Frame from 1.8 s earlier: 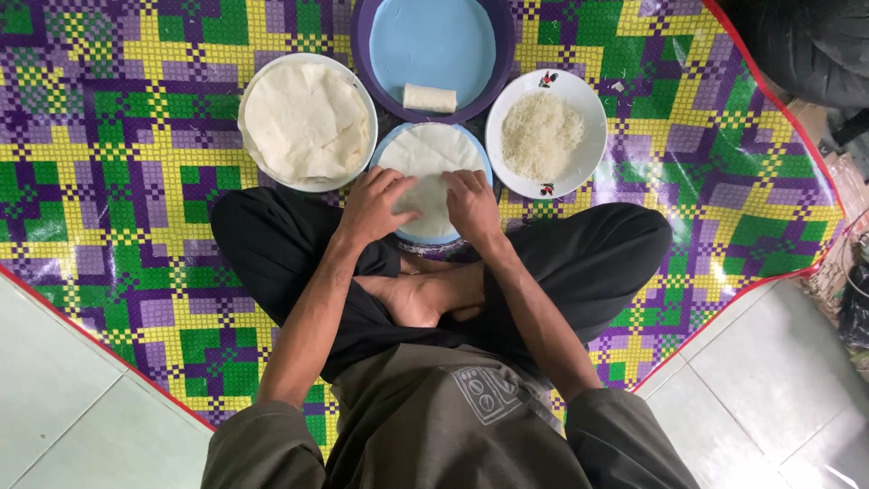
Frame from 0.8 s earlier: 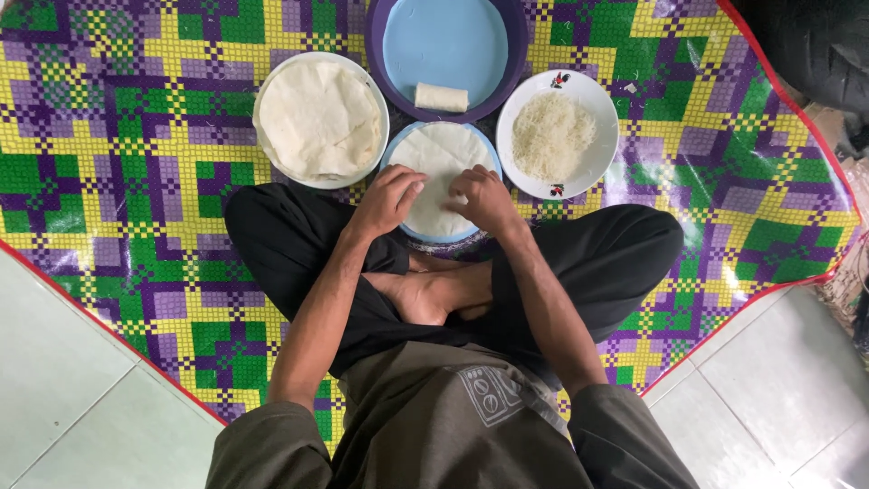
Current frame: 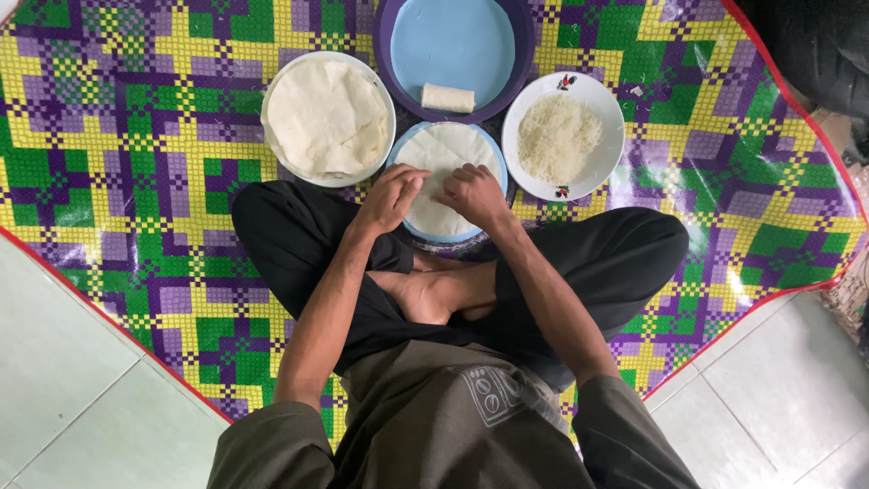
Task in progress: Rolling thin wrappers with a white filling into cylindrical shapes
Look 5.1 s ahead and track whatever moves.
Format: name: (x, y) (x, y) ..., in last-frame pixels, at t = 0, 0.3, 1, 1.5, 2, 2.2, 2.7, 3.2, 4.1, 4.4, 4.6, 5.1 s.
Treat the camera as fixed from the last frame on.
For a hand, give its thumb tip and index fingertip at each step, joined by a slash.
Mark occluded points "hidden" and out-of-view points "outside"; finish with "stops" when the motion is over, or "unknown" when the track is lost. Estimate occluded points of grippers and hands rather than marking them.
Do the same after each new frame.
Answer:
pinch of shredded white filling: hidden hidden hidden hidden hidden hidden hidden hidden hidden (540, 153) (550, 145) (450, 188)
left hand: (418, 174)/(433, 169) (431, 192)/(431, 172) (421, 184)/(427, 173) (424, 189)/(432, 180) (426, 193)/(426, 196) (423, 191)/(432, 189) (420, 196)/(431, 186) (434, 202)/(432, 195) (542, 161)/(533, 161) (544, 155)/(543, 152) (552, 146)/(553, 145) (451, 185)/(452, 186)
right hand: (431, 198)/(455, 194) (430, 198)/(449, 194) (444, 189)/(439, 187) (446, 194)/(438, 186) (445, 196)/(442, 194) (443, 197)/(441, 193) (440, 202)/(436, 200) (500, 179)/(497, 175) (557, 156)/(556, 154) (564, 154)/(562, 151) (565, 156)/(563, 155) (515, 182)/(506, 180)

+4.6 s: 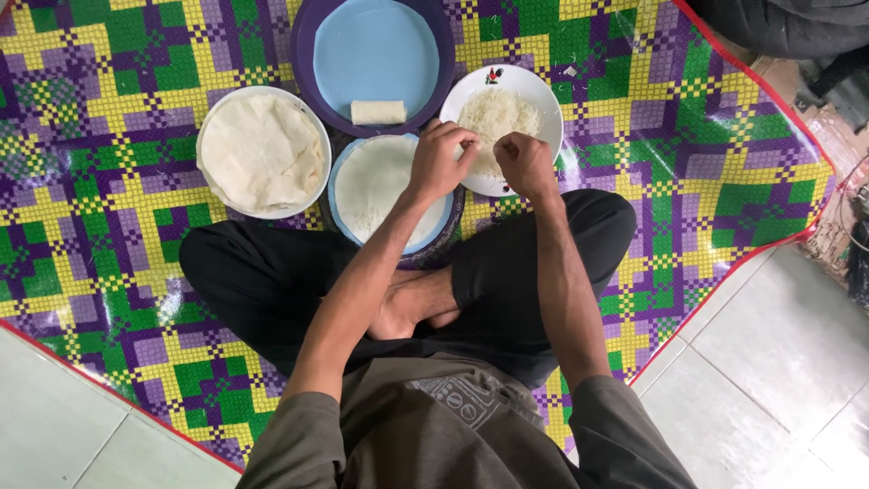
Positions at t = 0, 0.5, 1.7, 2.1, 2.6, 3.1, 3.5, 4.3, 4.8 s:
pinch of shredded white filling: (477, 144) (382, 203) (368, 216) hidden hidden hidden (373, 221) (373, 221) hidden
left hand: (478, 144)/(480, 143) (382, 201)/(384, 201) (364, 216)/(364, 215) (364, 217)/(364, 216) (378, 219)/(369, 220) (439, 197)/(434, 199) (481, 164)/(482, 155) (487, 142)/(488, 143) (402, 173)/(402, 170)
right hand: (499, 151)/(497, 150) (441, 188)/(434, 187) (372, 217)/(372, 215) (385, 219)/(380, 214) (406, 212)/(402, 207) (491, 162)/(494, 152) (503, 153)/(499, 149) (515, 153)/(510, 148) (506, 152)/(504, 149)

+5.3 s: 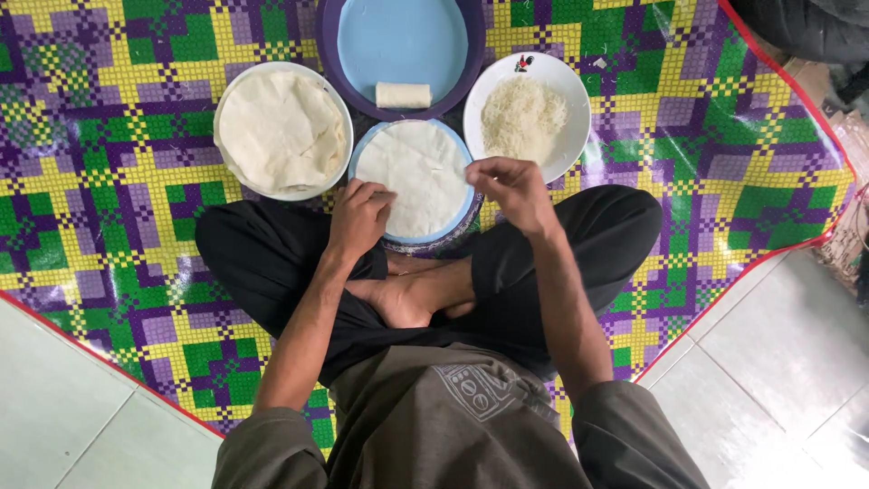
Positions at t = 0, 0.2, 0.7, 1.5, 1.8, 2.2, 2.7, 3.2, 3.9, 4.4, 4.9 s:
left hand: (389, 198)/(394, 197) (386, 199)/(388, 198) (383, 210)/(382, 194) (376, 204)/(387, 187) (381, 211)/(384, 181) (378, 199)/(382, 180) (386, 206)/(389, 181) (387, 198)/(391, 186) (487, 157)/(489, 154) (511, 141)/(504, 142) (521, 130)/(520, 127)
right hand: (470, 176)/(467, 171) (423, 197)/(418, 188) (411, 196)/(406, 189) (407, 202)/(395, 197) (410, 198)/(394, 182) (405, 196)/(386, 178) (405, 209)/(390, 180) (431, 187)/(418, 173) (523, 142)/(521, 142) (545, 138)/(545, 133) (539, 139)/(536, 136)

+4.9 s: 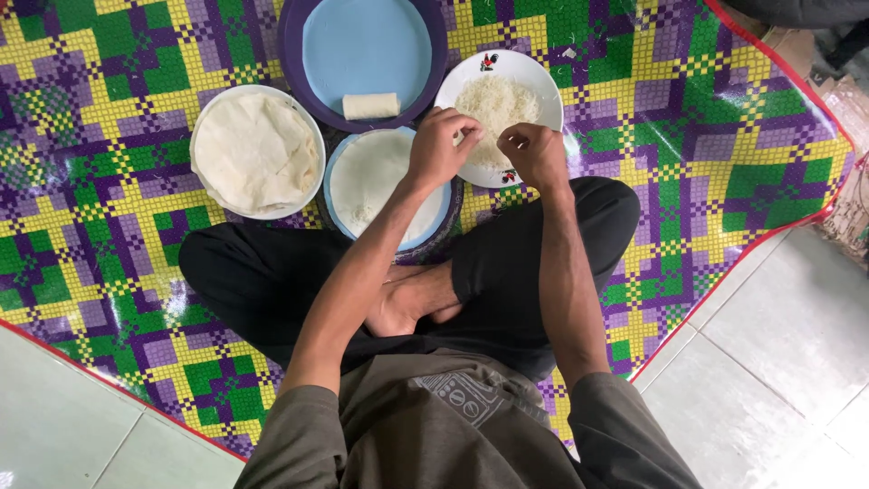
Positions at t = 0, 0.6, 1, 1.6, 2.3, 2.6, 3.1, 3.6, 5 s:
left hand: (483, 134)/(482, 131) (356, 195)/(355, 191) (347, 206)/(353, 203) (347, 211)/(348, 206) (350, 212)/(353, 212) (352, 213)/(345, 216) (411, 202)/(402, 209) (473, 160)/(469, 154) (436, 147)/(433, 146)
right hand: (504, 140)/(500, 138) (455, 173)/(452, 168) (373, 211)/(370, 205) (371, 214)/(371, 210) (372, 208)/(364, 203) (376, 214)/(372, 208) (464, 154)/(462, 149) (487, 144)/(487, 141) (502, 132)/(498, 130)

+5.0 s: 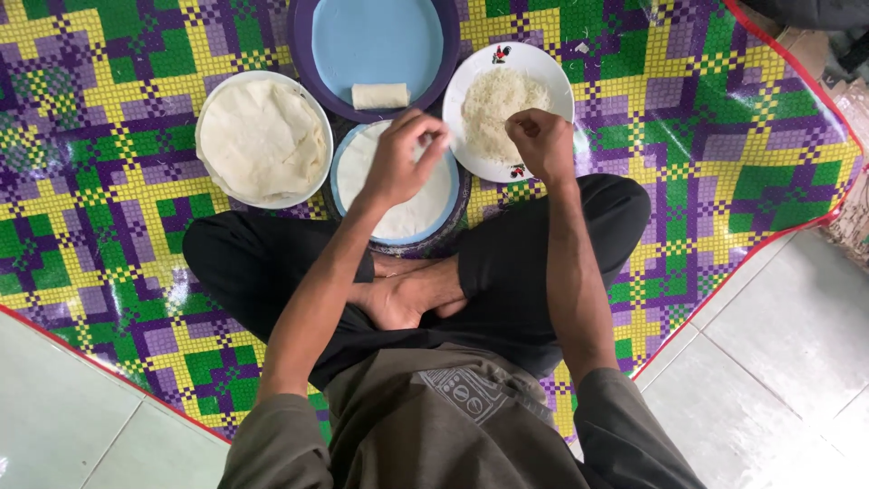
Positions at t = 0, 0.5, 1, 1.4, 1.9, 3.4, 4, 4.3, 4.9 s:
left hand: (448, 138)/(445, 137) (360, 198)/(362, 195) (358, 203)/(355, 202) (353, 203)/(352, 204) (352, 203)/(358, 207) (486, 140)/(479, 139) (477, 129)/(473, 132) (408, 159)/(404, 160) (360, 202)/(363, 198)
right hand: (513, 125)/(509, 123) (431, 164)/(425, 161) (379, 198)/(377, 196) (378, 200)/(379, 197) (381, 200)/(377, 195) (509, 127)/(508, 126) (507, 133)/(502, 133) (492, 128)/(490, 124) (374, 193)/(369, 188)

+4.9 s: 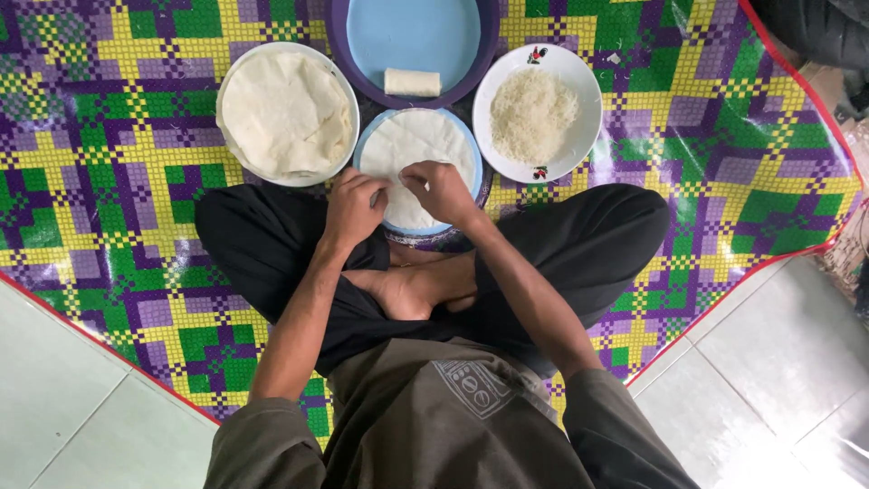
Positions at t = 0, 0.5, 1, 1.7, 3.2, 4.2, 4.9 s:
left hand: (385, 189)/(388, 184) (378, 184)/(377, 183) (382, 187)/(385, 191) (404, 191)/(384, 201) (525, 121)/(525, 121) (384, 182)/(391, 179) (380, 183)/(381, 180)
right hand: (402, 180)/(396, 175) (403, 182)/(400, 180) (405, 184)/(400, 179) (514, 133)/(509, 124) (534, 142)/(530, 140) (437, 181)/(434, 168) (399, 189)/(395, 181)

